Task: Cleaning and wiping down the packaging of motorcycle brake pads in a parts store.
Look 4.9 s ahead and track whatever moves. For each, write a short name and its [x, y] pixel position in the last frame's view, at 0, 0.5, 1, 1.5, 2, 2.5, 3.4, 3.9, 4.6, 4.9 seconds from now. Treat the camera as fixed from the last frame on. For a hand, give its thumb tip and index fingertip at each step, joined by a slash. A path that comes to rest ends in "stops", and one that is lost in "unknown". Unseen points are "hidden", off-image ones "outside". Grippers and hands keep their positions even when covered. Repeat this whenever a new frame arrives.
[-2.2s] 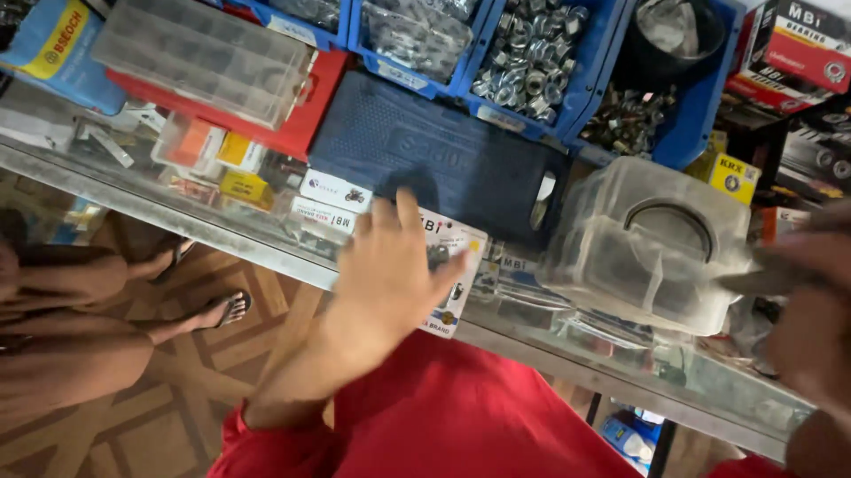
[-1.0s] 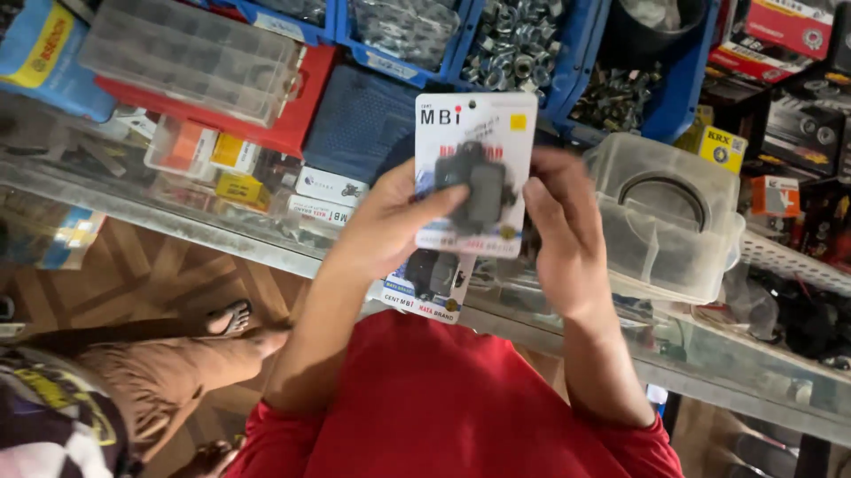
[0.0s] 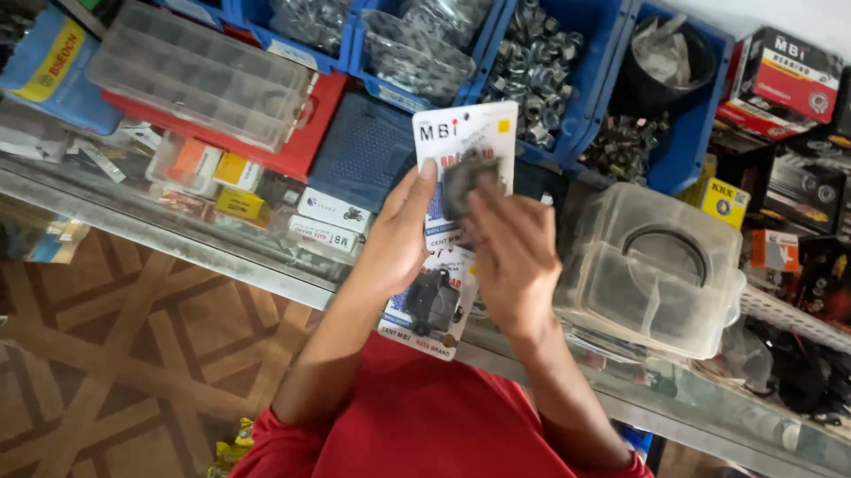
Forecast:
grey-brown wiping cloth: [468, 183] [491, 158] [488, 160] [490, 161] [485, 167] [487, 176] [520, 243] [476, 220] [499, 219] [465, 246]
white MBi brake pad pack: [465, 175] [467, 188] [448, 201] [460, 215] [466, 217] [495, 201] [459, 201] [475, 239] [475, 252] [458, 234]
left hand: [425, 159]/[465, 150] [434, 182]/[466, 170] [420, 196]/[453, 191] [445, 218]/[473, 196] [463, 226]/[490, 195] [442, 188]/[485, 186] [423, 214]/[432, 184] [427, 240]/[444, 213] [442, 249]/[467, 219] [411, 243]/[433, 209]
right hand: [477, 216]/[472, 194] [480, 195]/[490, 174] [483, 188]/[486, 176] [482, 183]/[496, 173] [479, 167]/[492, 152] [463, 209]/[470, 198] [508, 266]/[509, 262] [463, 253]/[457, 247] [493, 256]/[493, 256] [486, 278]/[485, 276]

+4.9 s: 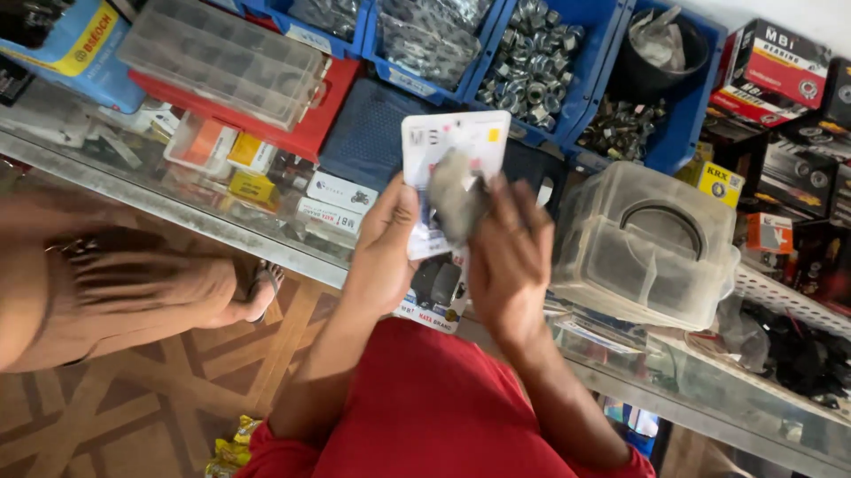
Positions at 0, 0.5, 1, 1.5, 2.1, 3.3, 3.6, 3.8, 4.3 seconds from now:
grey-brown wiping cloth: [456, 194] [438, 193] [522, 150] [480, 184] [510, 138] [534, 108] [516, 178] [509, 203] [582, 306]
white MBi brake pad pack: [449, 183] [452, 170] [453, 166] [408, 134] [458, 146] [469, 175] [456, 174] [486, 178] [556, 175]
left hand: [403, 193]/[426, 165] [395, 148]/[420, 131] [421, 143]/[433, 120] [363, 112]/[370, 87] [487, 176]/[446, 77] [443, 164]/[494, 141] [415, 160]/[461, 144] [444, 156]/[515, 104] [665, 262]/outside
right hand: [475, 224]/[475, 224] [441, 256]/[433, 239] [527, 194]/[517, 185] [501, 209]/[484, 202] [466, 280]/[466, 184] [450, 219]/[500, 104] [443, 268]/[479, 177] [426, 298]/[468, 215] [533, 293]/[599, 228]

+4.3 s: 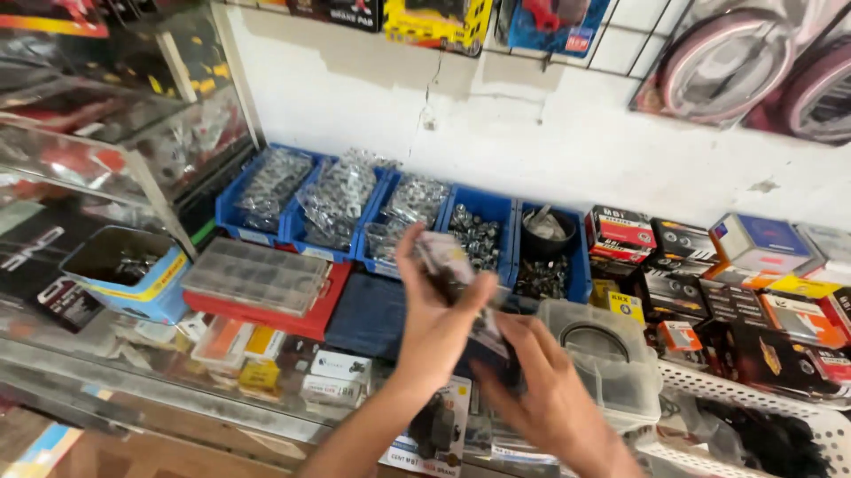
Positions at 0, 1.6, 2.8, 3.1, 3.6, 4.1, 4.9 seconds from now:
grey-brown wiping cloth: [503, 365] [618, 119] [582, 237] [577, 256] [471, 428] [493, 427] [469, 415]
white MBi brake pad pack: [459, 292] outside hidden hidden hidden hidden hidden
white MBi brake pad pack: [431, 422] [431, 422] [431, 422] [431, 422] [426, 411] [440, 407] [440, 429]
left hand: [490, 292]/[423, 222] outside unknown
right hand: [479, 371]/[489, 316] [613, 58]/outside unknown

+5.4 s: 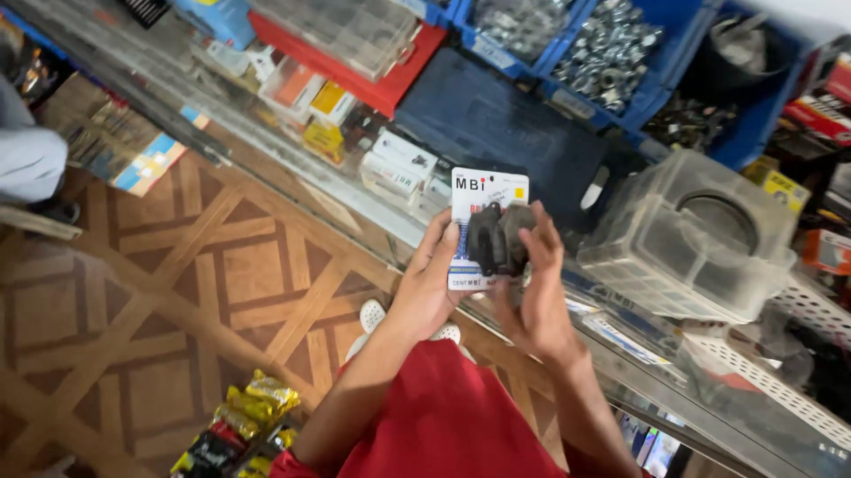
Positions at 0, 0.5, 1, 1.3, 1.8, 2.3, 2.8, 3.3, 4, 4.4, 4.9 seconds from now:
grey-brown wiping cloth: [516, 232] [526, 218] [474, 171] [437, 145] [386, 140] [426, 156] [544, 177] [533, 142] [414, 72] [451, 121] [483, 93]
white MBi brake pad pack: [487, 231] [487, 244] [444, 204] [410, 195] [411, 188] [427, 122] [481, 152] [531, 179] [426, 98] [396, 74] [456, 136]
left hand: [453, 228]/[465, 210] [463, 242]/[469, 218] [417, 197]/[436, 180] [389, 191]/[411, 177] [383, 175]/[416, 183] [391, 111]/[417, 103] [447, 149]/[457, 137] [495, 176]/[514, 167] [385, 84]/[421, 85] [369, 64]/[383, 46] [427, 112]/[479, 129]
right hand: [499, 275]/[519, 226] [512, 235]/[513, 217] [473, 179]/[486, 168] [434, 160]/[435, 150] [387, 147]/[388, 134] [400, 175]/[397, 166] [535, 183]/[536, 177] [524, 158]/[520, 153] [388, 118]/[388, 87] [447, 126]/[461, 103] [395, 156]/[469, 80]

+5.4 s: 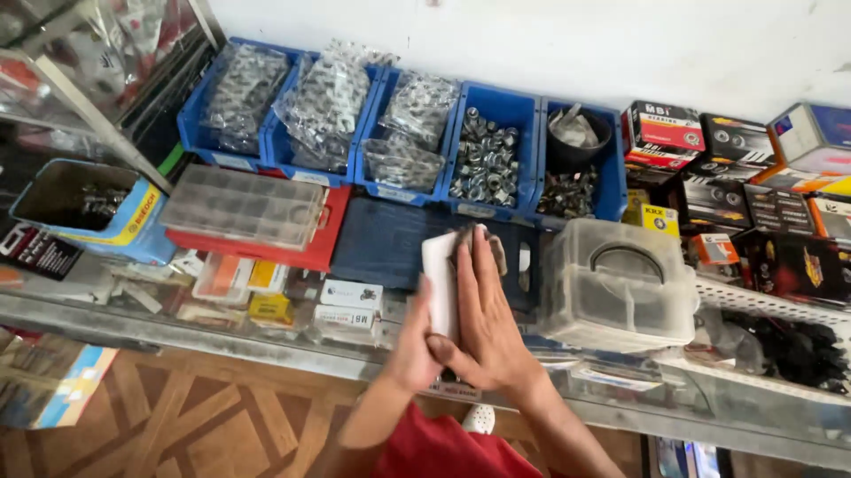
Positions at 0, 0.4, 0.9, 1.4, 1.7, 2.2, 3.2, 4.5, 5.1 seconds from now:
grey-brown wiping cloth: [487, 250] [537, 298] outside outside outside outside outside [544, 367] [462, 309]
white MBi brake pad pack: [449, 289] [502, 227] outside outside outside outside outside hidden hidden
white MBi brake pad pack: [459, 372] [459, 372] [459, 372] [459, 372] [459, 372] [459, 372] [459, 372] [491, 365] [458, 306]
left hand: [418, 286]/[456, 267] [539, 238]/[480, 131] outside outside outside outside outside [473, 370]/[456, 347] [427, 307]/[438, 295]
right hand: [432, 346]/[455, 260] [536, 325]/[530, 280] outside outside outside outside outside [524, 364]/[516, 355] [433, 364]/[434, 313]

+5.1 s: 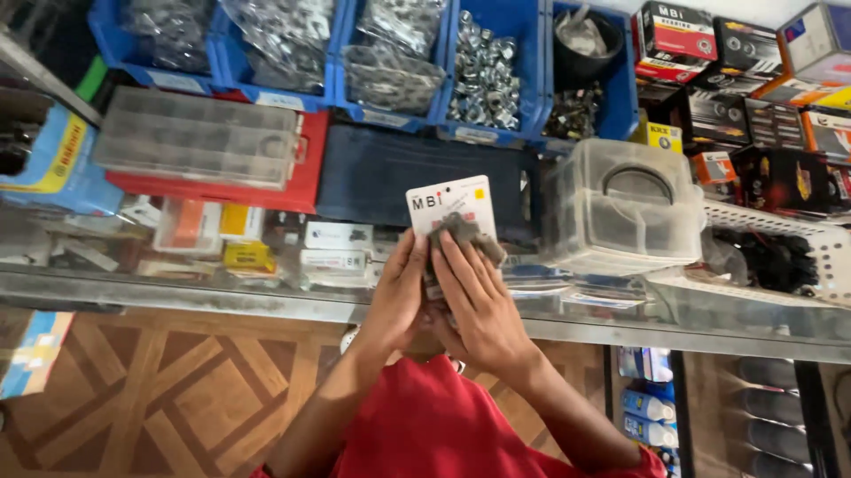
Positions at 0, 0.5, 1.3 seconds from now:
grey-brown wiping cloth: [465, 239] [456, 239] [433, 250]
white MBi brake pad pack: [455, 232] [418, 249] [401, 252]
left hand: [426, 237]/[432, 222] [402, 242]/[421, 225] [378, 240]/[394, 223]
right hand: [435, 298]/[436, 246] [398, 314]/[431, 234] [388, 315]/[414, 244]

